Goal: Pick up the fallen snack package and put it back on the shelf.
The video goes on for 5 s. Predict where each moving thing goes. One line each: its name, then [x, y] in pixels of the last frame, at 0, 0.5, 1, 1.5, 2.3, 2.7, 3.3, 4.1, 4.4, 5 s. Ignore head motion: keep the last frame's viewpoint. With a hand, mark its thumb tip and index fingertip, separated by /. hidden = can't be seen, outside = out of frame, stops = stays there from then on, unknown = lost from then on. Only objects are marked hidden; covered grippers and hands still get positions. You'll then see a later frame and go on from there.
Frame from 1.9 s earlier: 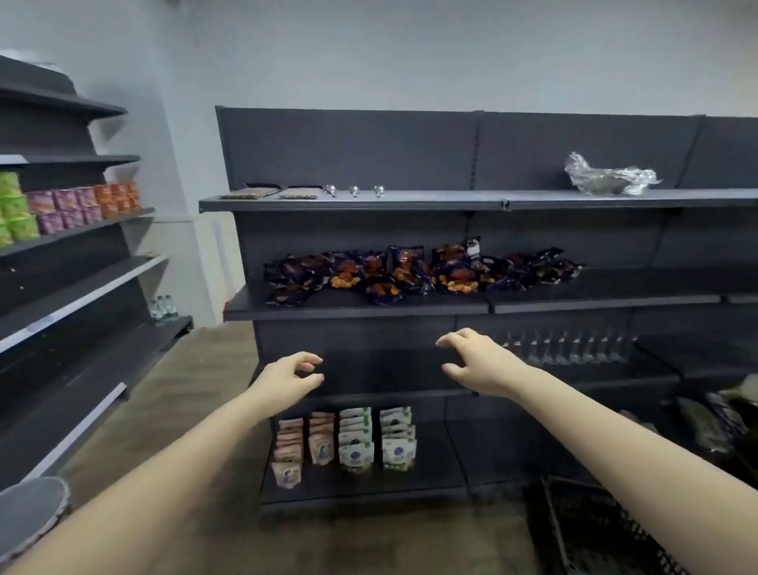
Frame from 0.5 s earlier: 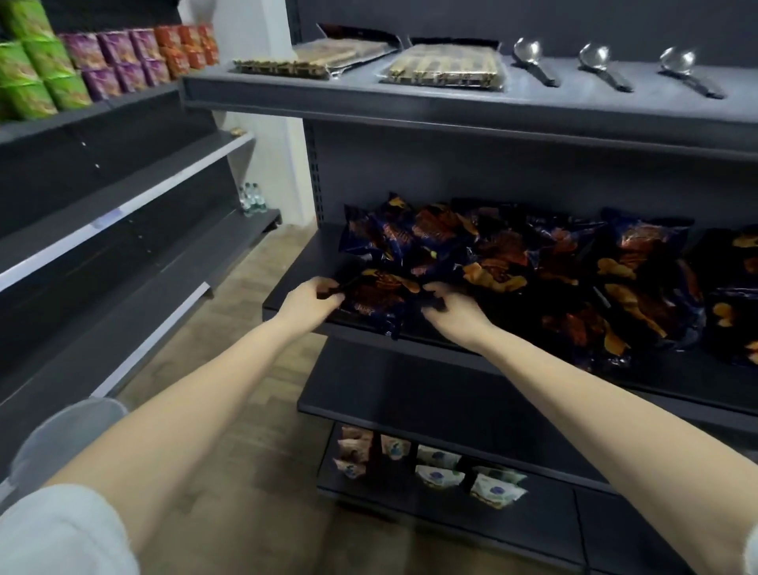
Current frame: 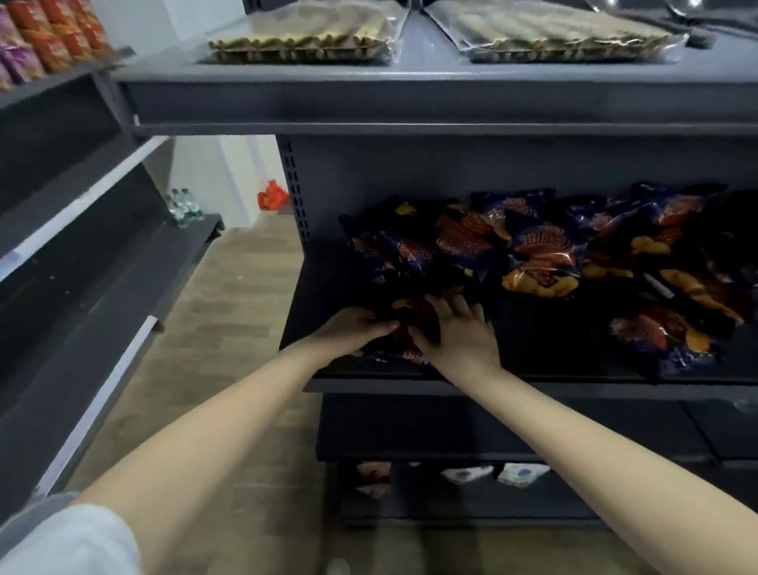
dark blue chip bag: [403, 332] [385, 340] [266, 303] [285, 220] [311, 217] [331, 222] [327, 219] [325, 208] stops
dark blue chip bag: [464, 237] [464, 237] [464, 237] [464, 237] [464, 237] [517, 269] [523, 273] [534, 277] [535, 277] [461, 306]
dark blue chip bag: hidden hidden [446, 280] [446, 280] [446, 280] [497, 316] [506, 323] stops
dark blue chip bag: [409, 253] [409, 253] [409, 253] [409, 253] [409, 253] [458, 269] [465, 267] stops
dark blue chip bag: [367, 245] [367, 245] hidden hidden [386, 238] [410, 235] [408, 230] [410, 245] stops
left hand: [397, 321]/[390, 319] [381, 338]/[386, 301] [283, 261]/[291, 228] [239, 213]/[216, 192] [311, 236]/[307, 223] [333, 235]/[311, 211] [316, 217]/[300, 207] [494, 305]/[520, 250] [500, 294]/[530, 256] [442, 289]/[463, 275]
right hand: [410, 325]/[427, 290] [392, 311]/[420, 294] [284, 292]/[285, 267] [296, 229]/[309, 218] [371, 268]/[361, 233] [404, 263]/[394, 234] [387, 250]/[392, 234] [535, 333]/[557, 292] [543, 355]/[558, 315] [475, 299]/[499, 245]

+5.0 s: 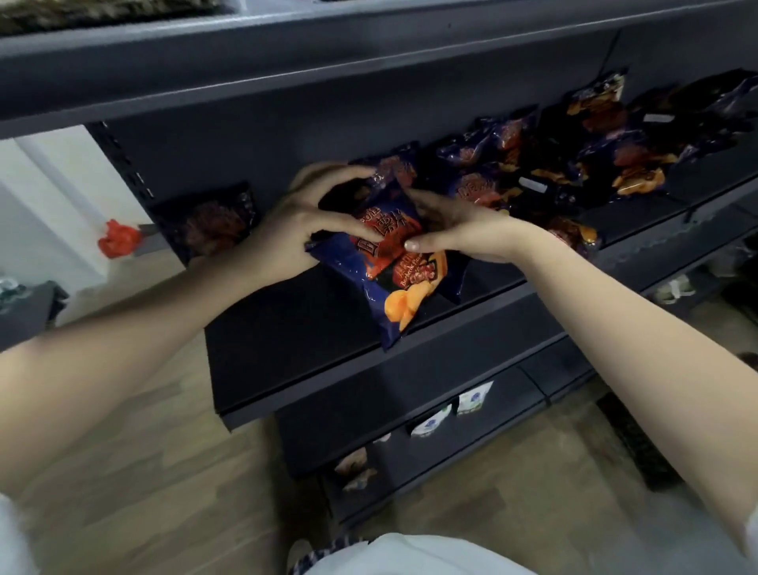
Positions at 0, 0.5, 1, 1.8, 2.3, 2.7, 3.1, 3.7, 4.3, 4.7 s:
dark blue chip bag: [391, 261] [295, 234] [223, 288] [224, 260] [220, 262] [214, 242] stops
dark blue chip bag: [430, 265] [430, 265] [430, 265] [430, 265] [430, 265] [430, 265] [446, 262] [452, 243] [337, 227] [196, 258]
left hand: [367, 253]/[381, 232] [214, 204]/[238, 216] [228, 322]/[218, 304] [232, 283]/[204, 265] [211, 266]/[179, 246] [345, 258]/[347, 243] [437, 295]/[476, 247] [437, 237]/[435, 200] [279, 189]/[299, 213] [229, 266]/[231, 238]
right hand: [400, 251]/[397, 199] [305, 242]/[318, 213] [249, 287]/[260, 250] [285, 314]/[280, 284] [296, 316]/[289, 288] [397, 293]/[396, 272] [516, 320]/[506, 284] [477, 243]/[502, 221] [369, 237]/[378, 215] [261, 282]/[251, 234]

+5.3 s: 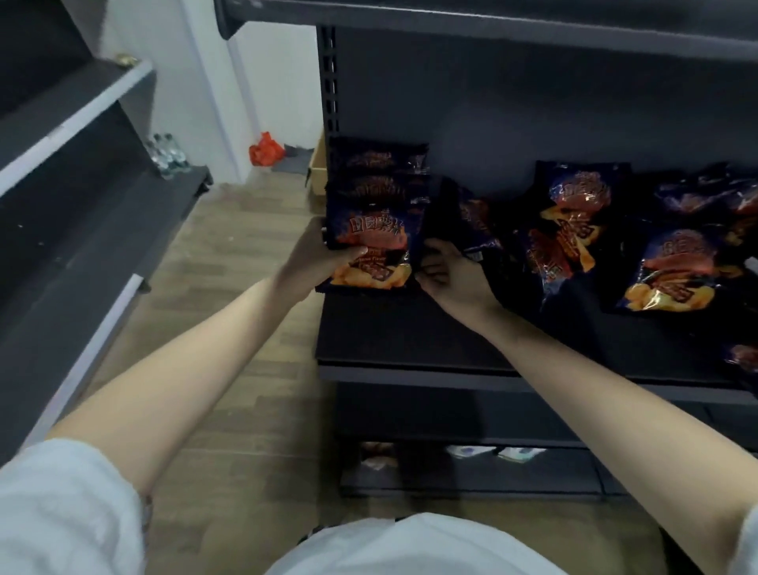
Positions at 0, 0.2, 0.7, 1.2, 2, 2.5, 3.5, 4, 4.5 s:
dark blue chip bag: [371, 247] [379, 243] [386, 244] [372, 234] stops
dark blue chip bag: [548, 261] [548, 261] [548, 261] [548, 261] [589, 287] [469, 512] [397, 525] stops
left hand: [367, 253]/[341, 224] [383, 243]/[347, 214] [398, 236]/[362, 192] [509, 280]/[569, 233] [540, 292]/[598, 268] [498, 276]/[500, 281] [467, 282]/[488, 275] [476, 339]/[491, 331] [486, 478]/[509, 467]
right hand: [415, 271]/[424, 240] [417, 302]/[421, 270] [441, 300]/[437, 279] [570, 341]/[560, 327] [685, 291]/[666, 270] [487, 367]/[484, 316] [501, 306]/[502, 286] [541, 378]/[533, 360] [557, 526]/[550, 494]

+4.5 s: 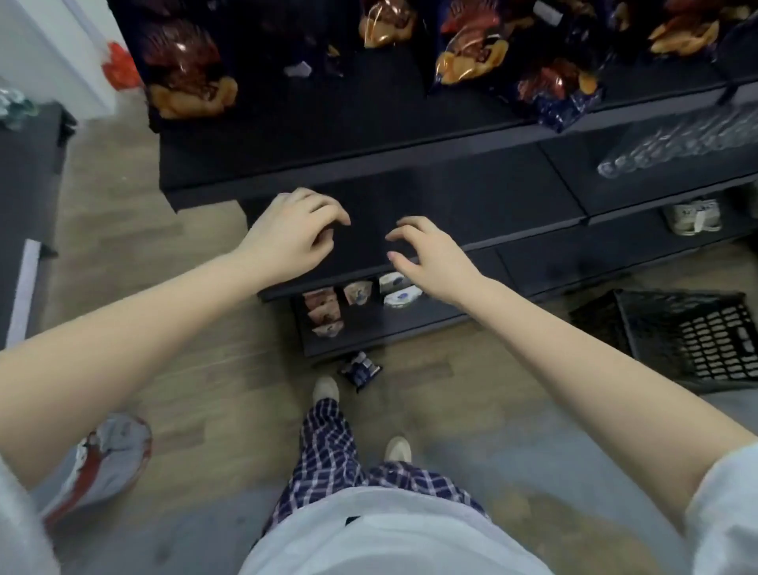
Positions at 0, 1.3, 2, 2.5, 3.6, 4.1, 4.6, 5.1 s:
dark blue chip bag: [360, 371] [360, 371] [345, 371] [338, 336] [328, 3] [261, 53] [249, 25] [235, 4]
left hand: [326, 233]/[343, 221] [338, 391]/[339, 379] [337, 387]/[334, 370] [326, 360]/[327, 338] [338, 14]/outside [242, 34]/[245, 55] outside/[249, 53] outside/[210, 8]
right hand: [390, 254]/[389, 239] [367, 374]/[373, 361] [346, 378]/[353, 371] [346, 346]/[356, 327] [363, 23]/outside [351, 31]/outside [264, 28]/outside [238, 23]/[235, 12]

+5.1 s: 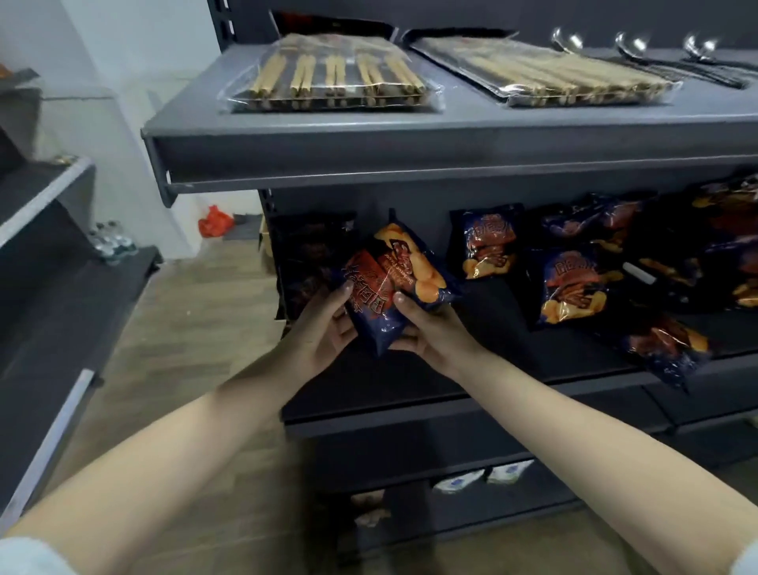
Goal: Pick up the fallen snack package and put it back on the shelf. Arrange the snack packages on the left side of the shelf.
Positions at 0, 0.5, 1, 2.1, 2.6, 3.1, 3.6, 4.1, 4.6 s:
dark blue chip bag: [391, 282] [354, 312] [336, 313] [326, 329] stops
dark blue chip bag: hidden [424, 284] [424, 284] [424, 284] [424, 284] [438, 270] [509, 301] [491, 338] [440, 353]
left hand: [360, 288]/[364, 275] [362, 298]/[350, 272] [329, 311]/[269, 255] [336, 378]/[315, 323] [426, 309]/[437, 251] [436, 279]/[452, 239] [489, 295]/[493, 297] [430, 300]/[441, 325] [424, 352]/[412, 327]
right hand: [394, 299]/[387, 285] [391, 276]/[381, 231] [342, 305]/[358, 277] [337, 346]/[337, 297] [495, 314]/[498, 275] [541, 309]/[534, 270] [529, 293]/[492, 276] [504, 336]/[507, 330] [486, 349]/[471, 330]

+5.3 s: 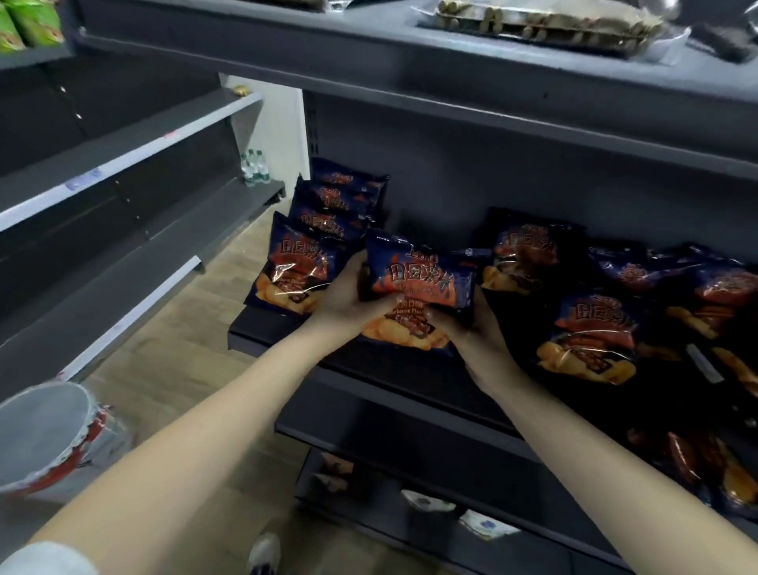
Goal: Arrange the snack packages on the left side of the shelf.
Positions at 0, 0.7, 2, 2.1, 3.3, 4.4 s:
dark blue chip bag: [417, 293] [417, 232] [411, 214] stops
dark blue chip bag: [590, 338] [590, 338] [593, 336] [595, 338] [451, 231] [406, 245]
left hand: [404, 294]/[390, 250] [422, 316]/[417, 277] [598, 322]/[576, 312] [601, 326]/[581, 310] [400, 284]/[404, 259] [412, 344]/[427, 323]
right hand: [422, 312]/[439, 276] [431, 246]/[454, 233] [656, 346]/[667, 309] [650, 365]/[657, 328] [455, 254]/[476, 231] [413, 264]/[443, 249]

